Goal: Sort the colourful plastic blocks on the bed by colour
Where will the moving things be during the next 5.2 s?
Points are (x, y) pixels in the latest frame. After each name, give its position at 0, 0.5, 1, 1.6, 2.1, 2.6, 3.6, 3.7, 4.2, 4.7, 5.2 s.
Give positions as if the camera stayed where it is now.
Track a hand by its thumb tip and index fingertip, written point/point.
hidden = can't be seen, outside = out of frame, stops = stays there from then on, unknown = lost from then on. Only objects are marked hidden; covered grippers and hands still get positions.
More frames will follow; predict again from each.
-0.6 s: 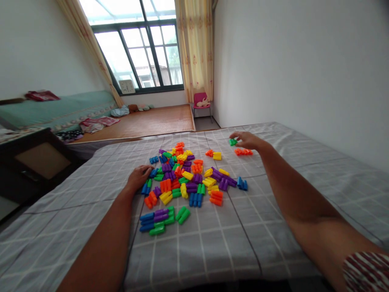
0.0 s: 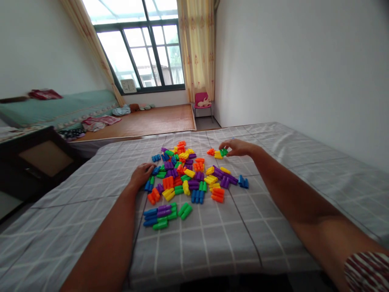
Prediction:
green plastic block: (224, 152) (221, 160) stops
yellow plastic block: hidden hidden hidden hidden hidden (176, 156) (249, 162) (252, 164) (253, 165) (255, 170) (253, 169)
right hand: (229, 155)/(221, 150) (220, 159)/(215, 156) (199, 164)/(195, 162) (203, 158)/(205, 159) (188, 162)/(180, 158) (176, 160)/(173, 159) (250, 157)/(250, 156) (251, 160)/(250, 159) (255, 171)/(250, 163) (253, 168)/(249, 162) (257, 176)/(249, 167)

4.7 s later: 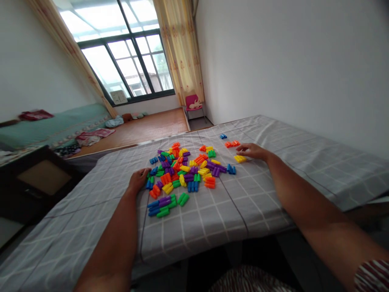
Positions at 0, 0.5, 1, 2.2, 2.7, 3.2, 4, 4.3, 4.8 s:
yellow plastic block: (210, 149) (210, 149) (210, 149) (232, 154) stops
right hand: (238, 158)/(235, 154) (241, 164)/(236, 158) (243, 164)/(237, 159) (233, 157)/(232, 153) (232, 159)/(230, 154) (240, 146)/(240, 143) (226, 147)/(225, 143) (228, 146)/(227, 140) (234, 140)/(234, 142)

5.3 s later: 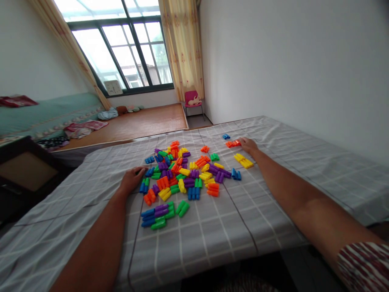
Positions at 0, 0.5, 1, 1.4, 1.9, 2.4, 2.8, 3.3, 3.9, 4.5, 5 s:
yellow plastic block: hidden hidden hidden hidden hidden hidden hidden (182, 152) (242, 141) (247, 154) (246, 155)
blue plastic block: (236, 174) (236, 174) (236, 174) (236, 174) (236, 175) (197, 172) stops
right hand: (240, 139)/(239, 142) (247, 138)/(244, 142) (221, 160)/(218, 159) (220, 164)/(217, 162) (234, 179)/(219, 160) (197, 162)/(193, 155) (189, 152)/(191, 154) (184, 155)/(181, 148) (243, 142)/(241, 139) (250, 157)/(246, 152) (239, 161)/(235, 155)

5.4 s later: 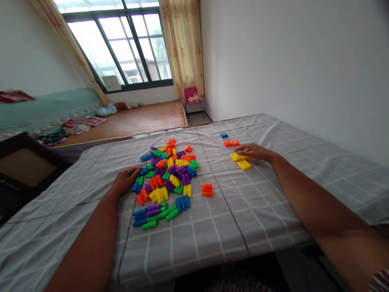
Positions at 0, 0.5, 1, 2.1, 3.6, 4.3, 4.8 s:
orange plastic block: (191, 157) (191, 157) (219, 138) (235, 138) stops
orange three-prong block: (207, 190) (207, 190) (207, 190) (207, 190) (208, 190) (205, 177) (205, 177)
right hand: (237, 153)/(234, 152) (197, 157)/(195, 154) (215, 139)/(219, 137) (237, 142)/(233, 135) (210, 188)/(205, 184) (186, 161)/(188, 159) (188, 156)/(190, 149)

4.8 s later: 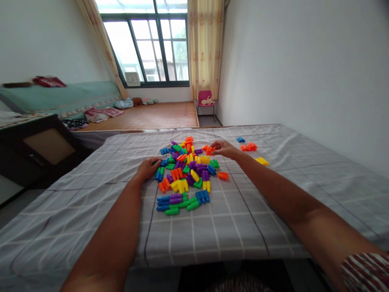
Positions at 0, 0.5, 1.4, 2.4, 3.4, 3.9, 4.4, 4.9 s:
orange plastic block: (210, 151) (248, 149) (248, 153) stops
orange plastic block: (205, 148) (205, 148) (205, 148) (205, 148) (205, 148) (205, 149) (229, 138) (245, 142)
right hand: (210, 152)/(211, 147) (249, 148)/(248, 145) (250, 155)/(250, 151) (255, 163)/(252, 162) (254, 149)/(256, 152) (208, 150)/(207, 145) (230, 142)/(225, 137) (246, 146)/(242, 142)

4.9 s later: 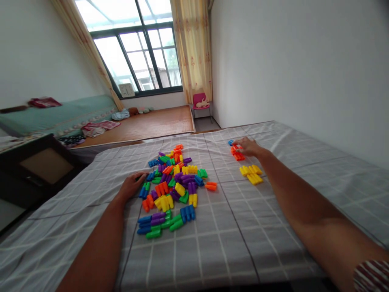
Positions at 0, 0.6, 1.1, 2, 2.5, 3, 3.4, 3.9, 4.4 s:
orange plastic block: hidden (177, 154) (178, 153) (208, 157) (247, 141) (250, 150) (247, 153) stops
orange plastic block: hidden hidden hidden (180, 158) (180, 158) (180, 158) (180, 158) (182, 158) (198, 155)
right hand: (237, 150)/(233, 145) (218, 154)/(212, 150) (179, 151)/(175, 149) (209, 158)/(207, 156) (246, 141)/(248, 139) (251, 147)/(252, 149) (240, 140)/(238, 139) (182, 161)/(177, 160) (194, 155)/(196, 155)

